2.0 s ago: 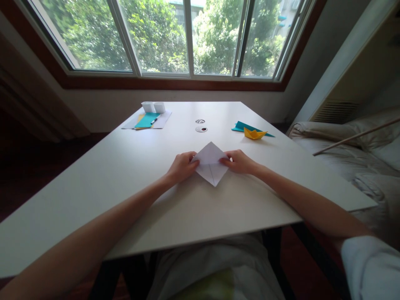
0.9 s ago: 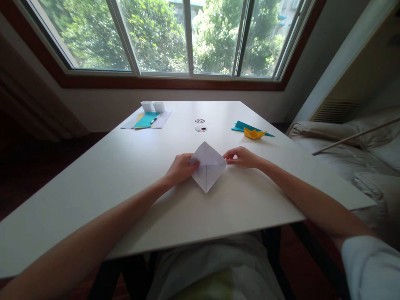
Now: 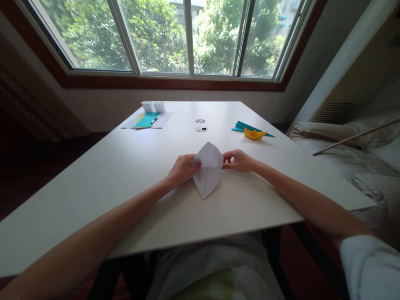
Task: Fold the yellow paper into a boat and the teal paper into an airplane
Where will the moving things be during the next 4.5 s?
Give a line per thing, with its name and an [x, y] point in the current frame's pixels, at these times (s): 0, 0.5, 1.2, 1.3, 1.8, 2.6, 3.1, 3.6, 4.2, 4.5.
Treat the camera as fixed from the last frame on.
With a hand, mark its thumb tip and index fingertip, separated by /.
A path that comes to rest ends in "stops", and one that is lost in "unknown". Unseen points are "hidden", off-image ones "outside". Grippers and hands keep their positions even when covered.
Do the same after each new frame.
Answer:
white folded origami paper: [208, 168] [209, 168] [213, 172] [214, 172] [213, 170] [211, 169] [211, 171] [211, 171] [212, 171] [214, 173]
left hand: [199, 163]/[200, 166] [202, 163]/[202, 166] [199, 168]/[202, 168] [199, 169]/[201, 171] [201, 173]/[201, 172] [203, 167]/[199, 168] [203, 167]/[207, 164] [211, 183]/[207, 163] [214, 196]/[208, 162] [214, 199]/[219, 174]
right hand: [221, 168]/[221, 166] [218, 166]/[221, 165] [220, 166]/[223, 166] [220, 166]/[223, 166] [220, 166]/[223, 166] [219, 167]/[223, 167] [218, 166]/[215, 163] [216, 180]/[211, 160] [217, 189]/[211, 160] [220, 182]/[214, 165]

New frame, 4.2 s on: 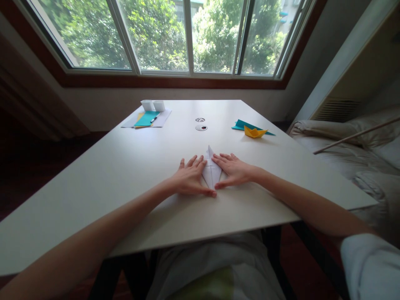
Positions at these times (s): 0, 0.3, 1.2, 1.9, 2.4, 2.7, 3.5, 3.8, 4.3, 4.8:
white folded origami paper: [212, 170] [214, 172] [216, 176] [216, 176] [211, 168] [209, 167] [202, 150] [201, 151] [204, 164] [212, 171]
left hand: [213, 195]/[208, 160] [214, 198]/[218, 173] [212, 203]/[220, 179] [212, 205]/[220, 180] [205, 181]/[207, 172] [206, 180]/[205, 172] [199, 150]/[199, 155] [199, 146]/[201, 148] [201, 159]/[205, 157] [203, 162]/[203, 159]
right hand: [217, 188]/[211, 158] [219, 181]/[214, 164] [219, 169]/[213, 156] [221, 161]/[216, 150] [225, 165]/[222, 158] [223, 166]/[215, 159] [217, 161]/[214, 144] [211, 164]/[210, 163] [214, 160]/[215, 162] [219, 160]/[217, 157]

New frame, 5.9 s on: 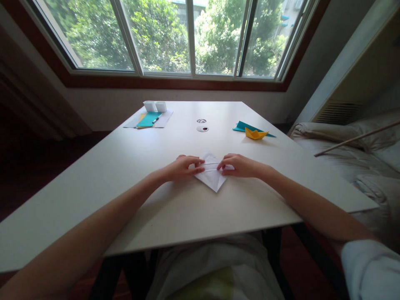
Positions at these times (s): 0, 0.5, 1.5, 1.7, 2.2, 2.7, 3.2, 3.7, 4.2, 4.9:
white folded origami paper: [211, 171] [209, 166] stops
left hand: [204, 169]/[205, 167] [199, 168]/[204, 164] [202, 179]/[204, 163] [202, 180]/[204, 163] [201, 171]/[205, 165] [200, 166]/[205, 164] [200, 161]/[199, 164] [199, 159]/[198, 162] [196, 158]/[195, 160] [196, 158]/[195, 159]
right hand: [223, 172]/[218, 172] [221, 175]/[213, 163] [220, 169]/[216, 165] [220, 168]/[216, 165] [220, 172]/[217, 169] [220, 170]/[218, 168] [216, 164]/[217, 157] [219, 158]/[221, 162] [227, 155]/[223, 155] [222, 163]/[219, 162]

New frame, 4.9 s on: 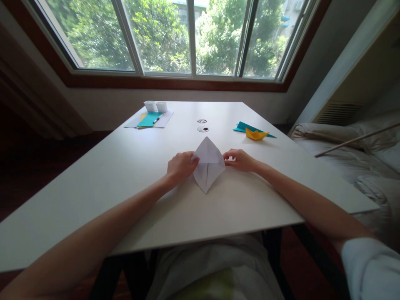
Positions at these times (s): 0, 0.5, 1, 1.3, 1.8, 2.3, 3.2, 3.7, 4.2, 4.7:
left hand: [197, 159]/[196, 160] [202, 159]/[198, 164] [199, 163]/[200, 163] [202, 161]/[202, 164] [200, 165]/[203, 164] [201, 167]/[202, 166] [202, 164]/[201, 160] [205, 166]/[208, 163] [211, 183]/[207, 161] [212, 192]/[207, 163]
right hand: [223, 164]/[220, 163] [219, 163]/[221, 164] [223, 164]/[225, 164] [222, 164]/[225, 165] [222, 164]/[225, 165] [222, 164]/[225, 165] [219, 165]/[218, 156] [215, 169]/[211, 163] [213, 186]/[210, 161] [214, 194]/[209, 164]

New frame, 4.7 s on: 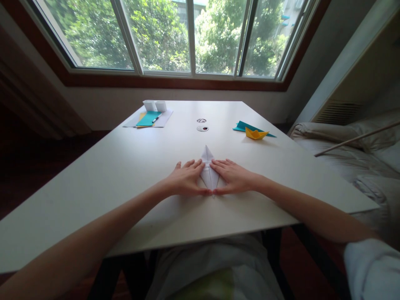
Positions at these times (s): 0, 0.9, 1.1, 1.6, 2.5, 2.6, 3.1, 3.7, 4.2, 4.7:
white folded origami paper: [209, 171] [215, 176] [215, 177] [214, 174] [211, 168] [212, 166] [211, 169] [210, 169] [210, 171] [212, 173]
left hand: [212, 193]/[207, 163] [216, 192]/[216, 169] unknown
right hand: [214, 194]/[208, 165] [219, 175]/[211, 159] [220, 176]/[213, 159] unknown

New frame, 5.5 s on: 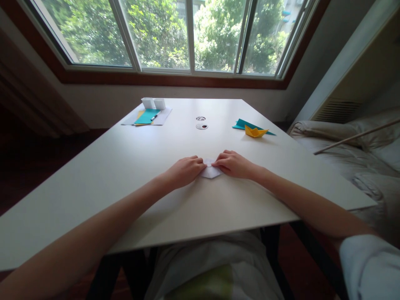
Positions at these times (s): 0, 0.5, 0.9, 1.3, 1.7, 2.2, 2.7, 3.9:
left hand: [201, 170]/[207, 170] [201, 176]/[206, 168] [203, 178]/[205, 173] [205, 171]/[204, 172] [200, 170]/[208, 171] [197, 173]/[211, 174] [195, 178]/[207, 175] [200, 175]/[203, 170]
right hand: [219, 167]/[212, 167] [217, 178]/[211, 166] [217, 174]/[213, 171] [216, 168]/[214, 168] [216, 168]/[211, 167] [220, 175]/[210, 172] [221, 175]/[211, 172] [220, 168]/[213, 167]

